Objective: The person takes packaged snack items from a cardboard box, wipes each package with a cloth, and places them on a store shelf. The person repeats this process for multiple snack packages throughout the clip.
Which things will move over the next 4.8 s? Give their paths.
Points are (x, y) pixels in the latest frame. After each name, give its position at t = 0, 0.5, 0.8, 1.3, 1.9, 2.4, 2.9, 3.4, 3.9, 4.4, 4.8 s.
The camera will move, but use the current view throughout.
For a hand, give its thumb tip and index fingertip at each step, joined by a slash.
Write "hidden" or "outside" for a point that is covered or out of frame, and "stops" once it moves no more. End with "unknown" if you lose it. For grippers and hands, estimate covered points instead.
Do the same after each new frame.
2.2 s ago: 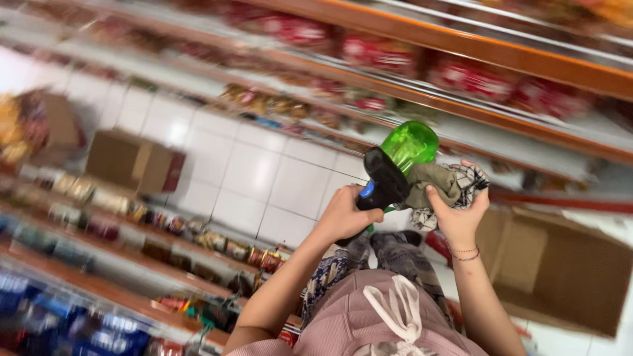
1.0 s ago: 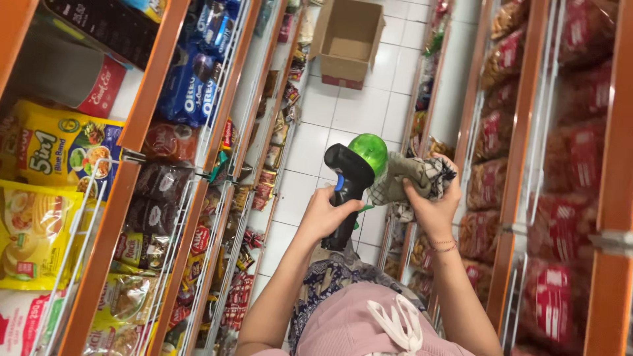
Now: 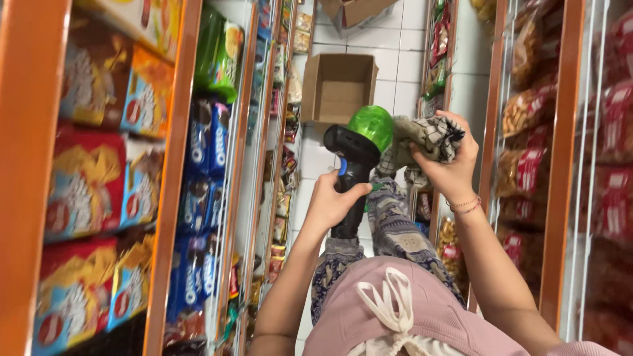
black barcode scanner: (352, 163) (373, 42) (365, 0) outside outside outside outside outside outside outside outside
green spray bottle: (371, 129) (382, 8) outside outside outside outside outside outside outside outside outside
grey checkered cloth: (423, 141) outside outside outside outside outside outside outside outside outside outside
left hand: (367, 187)/(361, 183) (389, 61)/(382, 68) (382, 19)/(374, 28) outside outside outside outside outside outside outside outside
right hand: (414, 145)/(438, 114) (439, 2)/outside outside outside outside outside outside outside outside outside outside

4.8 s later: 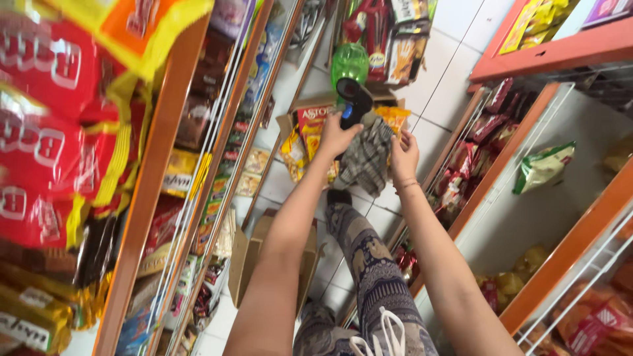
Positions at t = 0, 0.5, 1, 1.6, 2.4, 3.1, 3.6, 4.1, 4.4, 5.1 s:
black barcode scanner: (354, 102) (389, 16) (386, 22) (382, 40) (382, 40) (382, 40) hidden hidden hidden hidden
green spray bottle: (349, 65) outside (353, 1) (354, 11) (354, 11) (354, 11) (354, 11) hidden hidden hidden
small empty cardboard box: (272, 262) (272, 262) (272, 262) (272, 262) (272, 262) (272, 262) (277, 268) (291, 252) (265, 289) (247, 295)
left hand: (361, 126)/(351, 119) (390, 43)/(381, 32) (394, 49)/(374, 21) (371, 88)/(360, 50) outside outside outside outside outside outside
right hand: (393, 133)/(401, 127) (400, 122)/(402, 118) (405, 140)/(407, 133) (403, 158)/(403, 150) outside/(264, 352) outside (241, 290)/(239, 286) (248, 273)/(246, 271) (231, 315)/(227, 312) outside

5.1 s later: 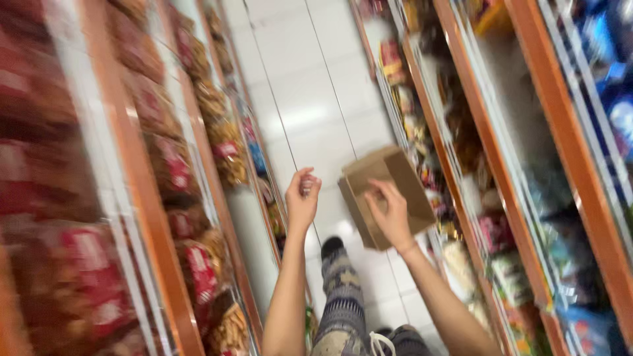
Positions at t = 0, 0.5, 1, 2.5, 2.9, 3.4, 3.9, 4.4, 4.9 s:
large empty cardboard box: hidden hidden outside outside outside outside outside (418, 21) (428, 162)
left hand: (318, 180)/(313, 169) (278, 78)/(269, 63) outside outside outside outside outside outside (414, 96)/(415, 104)
right hand: (365, 195)/(368, 179) (403, 88)/(408, 67) outside outside outside outside outside (356, 86)/(375, 108) (364, 190)/(377, 208)

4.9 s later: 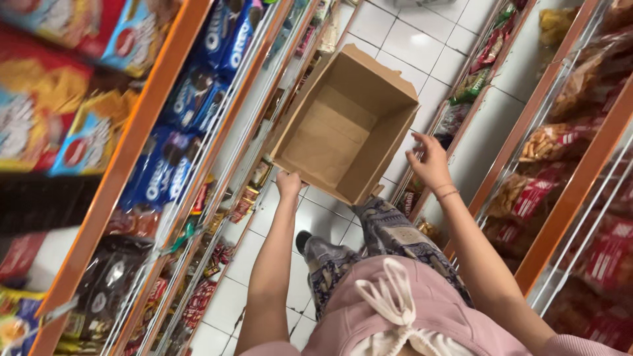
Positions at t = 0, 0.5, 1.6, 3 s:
large empty cardboard box: (343, 126) (341, 101) (348, 107) hidden
left hand: (298, 171)/(299, 165) (307, 143)/(306, 144) (312, 162)/(281, 137) outside
right hand: (409, 149)/(414, 131) (422, 100)/(424, 83) (340, 114)/(332, 98) outside

